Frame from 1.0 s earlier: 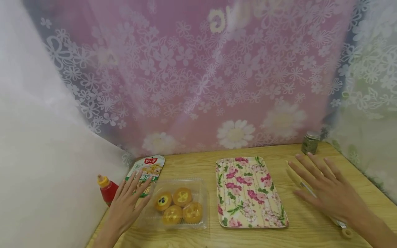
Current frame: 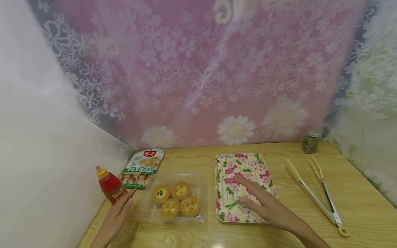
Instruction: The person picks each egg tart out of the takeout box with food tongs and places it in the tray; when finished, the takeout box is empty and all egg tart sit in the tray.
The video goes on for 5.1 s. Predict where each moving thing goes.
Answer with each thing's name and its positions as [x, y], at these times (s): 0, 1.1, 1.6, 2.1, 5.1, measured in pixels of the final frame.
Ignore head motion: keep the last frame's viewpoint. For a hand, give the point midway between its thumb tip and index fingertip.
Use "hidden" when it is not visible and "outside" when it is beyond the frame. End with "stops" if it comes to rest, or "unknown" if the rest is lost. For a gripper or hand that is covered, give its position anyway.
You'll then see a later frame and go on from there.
left hand: [140, 192] [146, 204] [147, 206] [147, 209] unknown
right hand: [240, 186] [175, 214] [155, 222] [151, 225] [138, 218]

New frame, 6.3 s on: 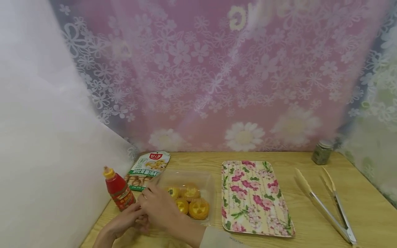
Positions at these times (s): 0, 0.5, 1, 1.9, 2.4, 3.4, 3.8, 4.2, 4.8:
clear plastic hinged takeout box: [182, 196] [181, 191] [182, 185] [185, 184] [187, 188] [191, 185] stops
left hand: [156, 208] [155, 211] [155, 211] [155, 211] [157, 211] [160, 206] [158, 196] [163, 192] [164, 190]
right hand: [147, 203] [168, 172] [198, 151] [217, 151] [221, 163] [266, 174] [298, 176] [327, 182] [332, 194]

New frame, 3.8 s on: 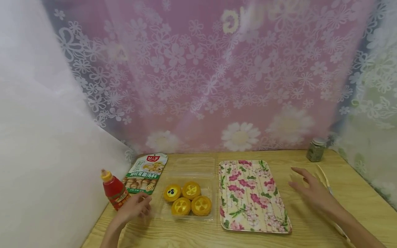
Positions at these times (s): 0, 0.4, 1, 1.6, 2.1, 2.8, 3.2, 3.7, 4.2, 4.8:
metal food tongs with cream tips: [323, 200] [323, 200] [323, 201] [321, 201] [321, 198] [316, 192] [304, 192] [278, 191] [258, 192] [238, 188]
right hand: [294, 173] [322, 178] [327, 190] [326, 197] [325, 196] [322, 190] [308, 190] [283, 192] [259, 192] [236, 186]

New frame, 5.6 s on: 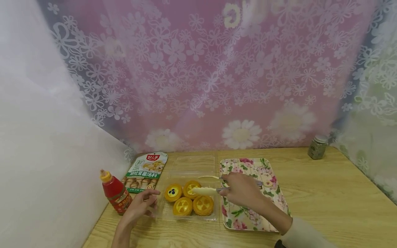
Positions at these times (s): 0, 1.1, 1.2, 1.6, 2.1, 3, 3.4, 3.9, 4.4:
metal food tongs with cream tips: [227, 185] [219, 188] [218, 189] [214, 190] [214, 190] [217, 186] [222, 179] [240, 172] [255, 173]
egg tart with yellow fruit topping: [192, 189] [192, 189] [192, 189] [192, 189] [192, 188] [192, 184] [194, 174] [213, 164] [230, 164]
right hand: [223, 186] [217, 196] [217, 196] [212, 198] [213, 196] [213, 194] [217, 180] [236, 173] [251, 176]

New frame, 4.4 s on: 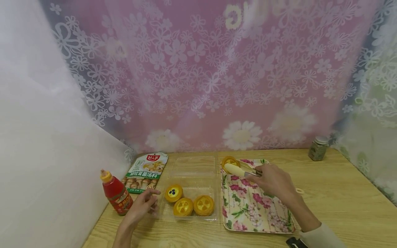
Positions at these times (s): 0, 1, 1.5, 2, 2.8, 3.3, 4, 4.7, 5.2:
metal food tongs with cream tips: [255, 174] [257, 175] [256, 175] [257, 175] [259, 171] [251, 170] [227, 181] [214, 192] [206, 195]
right hand: [251, 177] [256, 179] [256, 180] [256, 179] [258, 167] [248, 168] [225, 181] [211, 192] [204, 194]

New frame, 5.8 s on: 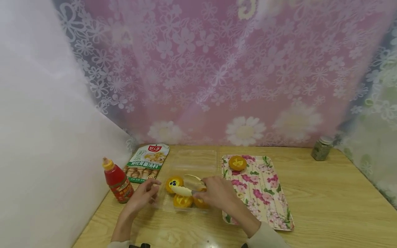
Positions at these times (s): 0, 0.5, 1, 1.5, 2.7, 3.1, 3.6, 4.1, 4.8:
metal food tongs with cream tips: [202, 188] [198, 188] [194, 190] [194, 190] [208, 185] [226, 179] [257, 175] [276, 173] [283, 177]
egg tart with blueberries: [174, 185] [174, 185] [174, 185] [175, 186] [184, 177] [202, 169] [233, 162] [252, 161] [260, 166]
right hand: [201, 188] [197, 193] [195, 195] [193, 195] [205, 185] [222, 179] [253, 172] [273, 171] [280, 176]

